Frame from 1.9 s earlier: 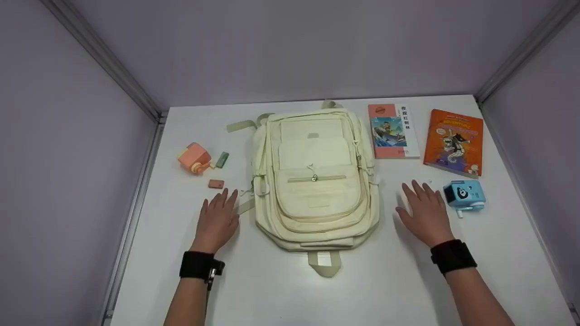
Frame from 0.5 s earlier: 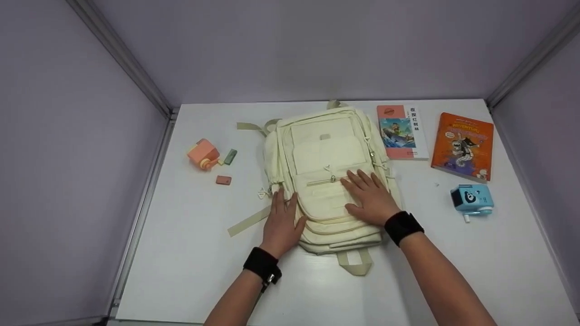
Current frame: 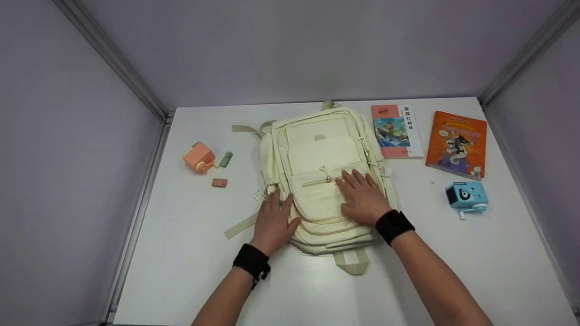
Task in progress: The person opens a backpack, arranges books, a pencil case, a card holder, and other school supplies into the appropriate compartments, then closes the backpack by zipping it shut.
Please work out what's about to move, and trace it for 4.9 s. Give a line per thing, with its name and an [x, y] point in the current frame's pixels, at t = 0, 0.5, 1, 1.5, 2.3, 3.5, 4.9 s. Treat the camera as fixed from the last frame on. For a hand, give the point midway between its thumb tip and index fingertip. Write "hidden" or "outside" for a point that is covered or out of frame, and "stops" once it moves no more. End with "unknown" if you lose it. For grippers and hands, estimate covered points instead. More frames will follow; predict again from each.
left hand: [296, 204] [286, 200] [264, 196] [267, 194] [266, 198] [269, 209] [269, 213]
right hand: [339, 189] [292, 199] [278, 203] [279, 204] unknown

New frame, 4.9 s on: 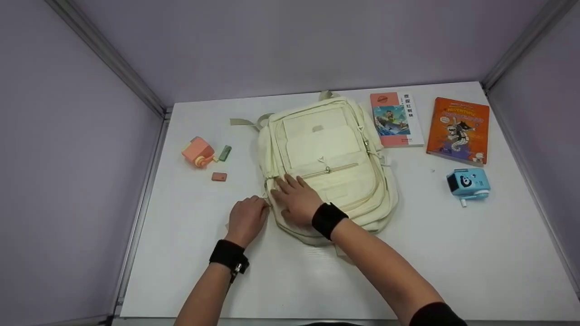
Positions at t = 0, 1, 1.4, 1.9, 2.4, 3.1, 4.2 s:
left hand: [269, 205] [269, 204] [270, 206] [270, 212] [271, 216] [276, 227] [278, 226]
right hand: [278, 199] [296, 221] [296, 216] [297, 214] [296, 215] [297, 215] [313, 222]

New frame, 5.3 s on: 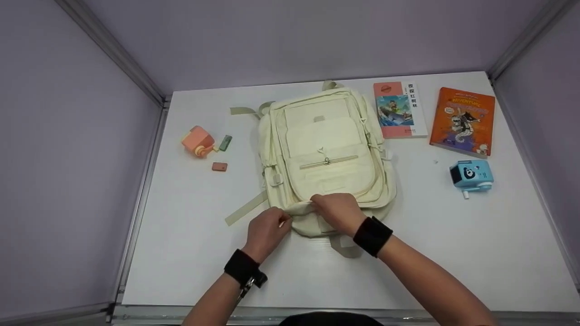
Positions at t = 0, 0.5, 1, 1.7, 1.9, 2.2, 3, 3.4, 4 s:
left hand: [290, 220] [301, 219] [299, 215] [294, 210] [293, 211] [291, 213] [300, 210] stops
right hand: [314, 205] [314, 205] [317, 207] [347, 202] [343, 199] [340, 197] [337, 197] [335, 200] [328, 200]

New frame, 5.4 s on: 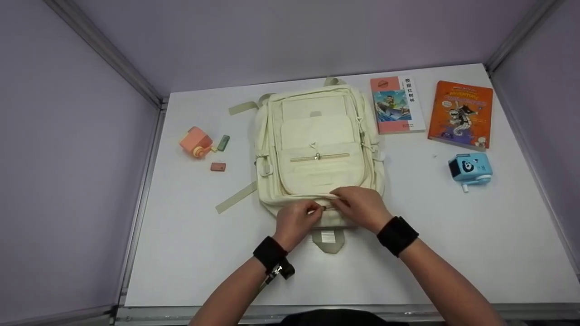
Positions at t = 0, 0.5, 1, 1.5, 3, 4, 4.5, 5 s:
left hand: [322, 207] [322, 208] [323, 208] [341, 206] [341, 196] [333, 199] [331, 198] [339, 201]
right hand: [331, 197] [353, 198] [352, 193] [350, 196] [349, 206] [353, 205] [370, 203] [370, 203]

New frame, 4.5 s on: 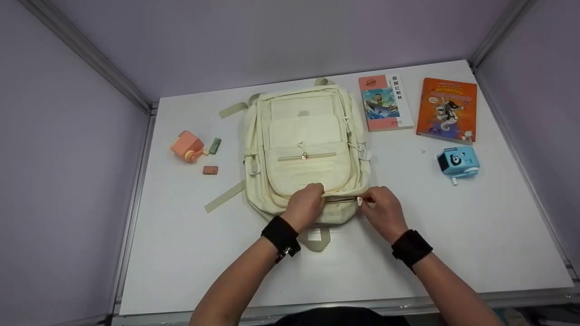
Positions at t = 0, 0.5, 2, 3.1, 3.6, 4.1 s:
left hand: [322, 196] [330, 198] [338, 198] [356, 193] [351, 186] [349, 185]
right hand: [361, 199] [361, 199] [370, 186] [369, 181] [369, 178] [371, 166]

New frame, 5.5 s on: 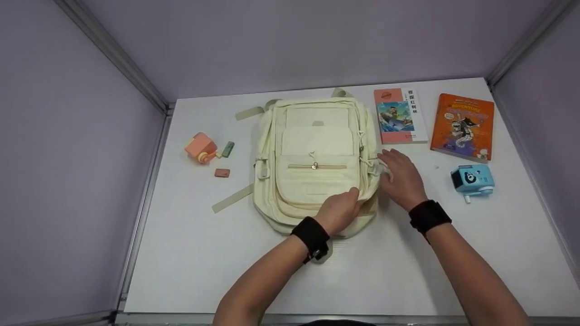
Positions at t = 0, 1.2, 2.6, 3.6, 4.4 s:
pink and white book: [401, 116] [401, 116] [401, 116] [399, 122] [403, 157]
left hand: [358, 199] [291, 199] [301, 172] [295, 169] [295, 171]
right hand: [380, 164] [368, 196] [384, 192] [387, 153] [395, 190]

